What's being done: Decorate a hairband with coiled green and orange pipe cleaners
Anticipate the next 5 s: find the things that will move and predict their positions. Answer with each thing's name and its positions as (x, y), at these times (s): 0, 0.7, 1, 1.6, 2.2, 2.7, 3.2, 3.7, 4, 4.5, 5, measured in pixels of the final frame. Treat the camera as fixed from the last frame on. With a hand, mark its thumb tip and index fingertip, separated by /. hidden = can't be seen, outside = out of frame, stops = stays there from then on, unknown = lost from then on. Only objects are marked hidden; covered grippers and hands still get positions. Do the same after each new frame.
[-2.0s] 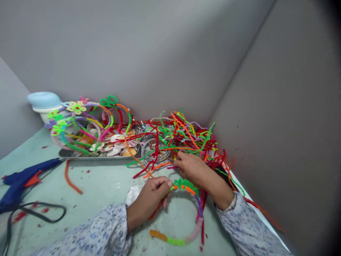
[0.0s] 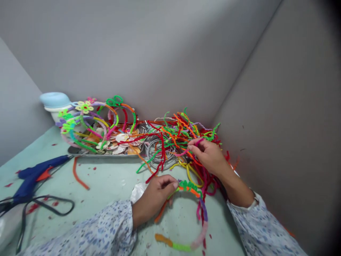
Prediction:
multicolored hairband with green coils: (183, 215) (187, 224) stops
long pink pipe cleaner: (194, 145) (208, 197) (209, 168) (213, 172) (206, 174) (207, 175) (204, 213) (207, 178) (202, 229) (203, 215) (202, 202)
left hand: (178, 183)/(179, 190) (184, 161)/(184, 162) (175, 158)/(174, 161) (162, 150)/(160, 149) (157, 145)/(157, 145) (162, 148)/(158, 143) (181, 163)/(182, 159) (181, 168)/(182, 171) (181, 168)/(184, 170) (180, 172)/(182, 174) (182, 175)/(182, 176)
right hand: (191, 146)/(189, 145) (182, 157)/(177, 154) (214, 161)/(211, 165) (224, 153)/(220, 148) (217, 194)/(213, 195) (213, 189)/(211, 191) (189, 169)/(182, 166) (176, 183)/(167, 177) (184, 182)/(177, 190) (190, 180)/(186, 187) (187, 178)/(187, 173)

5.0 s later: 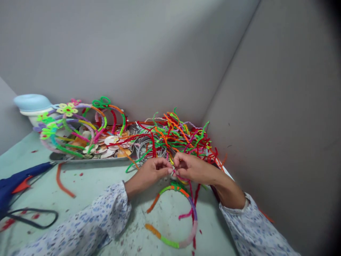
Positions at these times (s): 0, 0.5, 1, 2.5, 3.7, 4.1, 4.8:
long pink pipe cleaner: (190, 192) (187, 185) (191, 174) (186, 173) (186, 169) (187, 171) (176, 164)
yellow-handled scissors: (173, 159) (176, 162) (181, 160) (202, 141) (205, 145) (203, 151) (190, 170)
left hand: (173, 171)/(173, 172) (170, 165)/(168, 169) (172, 164)/(168, 169) (171, 162)/(168, 167) (166, 159)/(165, 164) (167, 160)/(165, 164) (164, 155)/(163, 159)
right hand: (178, 173)/(177, 168) (182, 167)/(181, 160) (187, 163)/(180, 153) (200, 136)/(198, 137) (196, 144)/(195, 148) (190, 150)/(191, 150) (187, 175)/(179, 165)

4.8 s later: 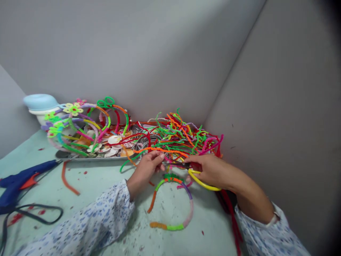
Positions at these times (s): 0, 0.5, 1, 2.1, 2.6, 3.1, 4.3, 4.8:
long pink pipe cleaner: (178, 164) (173, 159) (187, 180) (184, 185) (184, 187) (183, 177) (189, 180) (189, 180)
yellow-handled scissors: (193, 171) (193, 168) (192, 166) (184, 167) (185, 167) (194, 166) (191, 161) (193, 162)
left hand: (166, 155)/(165, 159) (164, 155)/(164, 156) (166, 158)/(165, 154) (170, 162)/(164, 156) (169, 161)/(164, 155) (169, 159)/(168, 156) (219, 241)/(219, 240) (224, 239)/(225, 240)
right hand: (190, 175)/(182, 165) (189, 172)/(183, 162) (190, 167)/(183, 157) (176, 173)/(175, 161) (178, 174)/(175, 160) (186, 167)/(184, 156) (192, 159)/(189, 149) (190, 158)/(187, 152)

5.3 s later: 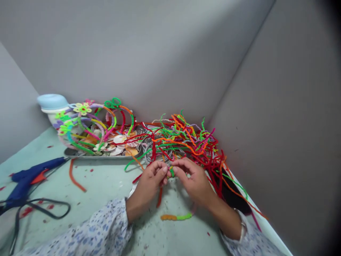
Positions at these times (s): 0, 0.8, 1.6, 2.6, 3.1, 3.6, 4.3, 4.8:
multicolored hairband with green coils: (177, 195) (178, 193) (178, 194) (183, 206) (183, 206) (180, 204) stops
left hand: (169, 166)/(170, 171) (170, 172)/(171, 172) (171, 177)/(170, 169) (180, 184)/(179, 181) (180, 183)/(179, 183) (179, 181)/(180, 181) stops
right hand: (176, 168)/(172, 166) (179, 177)/(176, 176) (192, 167)/(190, 165) (194, 177)/(192, 182) (193, 178)/(187, 180) (186, 180)/(181, 180) (187, 181)/(184, 185) (186, 181)/(183, 183)

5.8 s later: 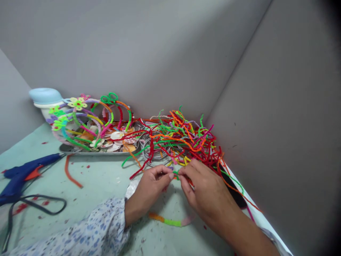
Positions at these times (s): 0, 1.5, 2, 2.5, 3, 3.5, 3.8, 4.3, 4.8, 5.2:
right hand: (184, 175)/(180, 177) (183, 176)/(176, 173) (181, 176)/(176, 174) (182, 175)/(176, 171) (181, 176)/(177, 175) (181, 176)/(178, 175) (181, 177)/(177, 177) (181, 176)/(176, 174) (183, 177)/(177, 176) (183, 179)/(176, 179)

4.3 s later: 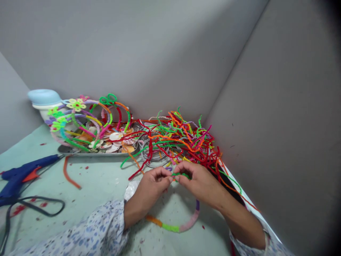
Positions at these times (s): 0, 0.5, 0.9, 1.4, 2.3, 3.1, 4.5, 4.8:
multicolored hairband with green coils: (173, 203) (174, 202) (174, 203) (175, 193) (174, 192) (175, 190) (173, 189) (173, 188)
left hand: (174, 178)/(172, 179) (175, 178)/(174, 179) (175, 180)/(174, 182) (172, 172)/(171, 171) (174, 172)/(173, 172) (172, 172)/(172, 166) (168, 169)/(167, 172) (168, 168)/(164, 173)
right hand: (179, 177)/(174, 175) (181, 178)/(175, 177) (181, 180)/(174, 180) (185, 178)/(177, 163) (176, 172)/(170, 168) (185, 159)/(177, 155) (185, 165)/(185, 169) (186, 167)/(182, 167)

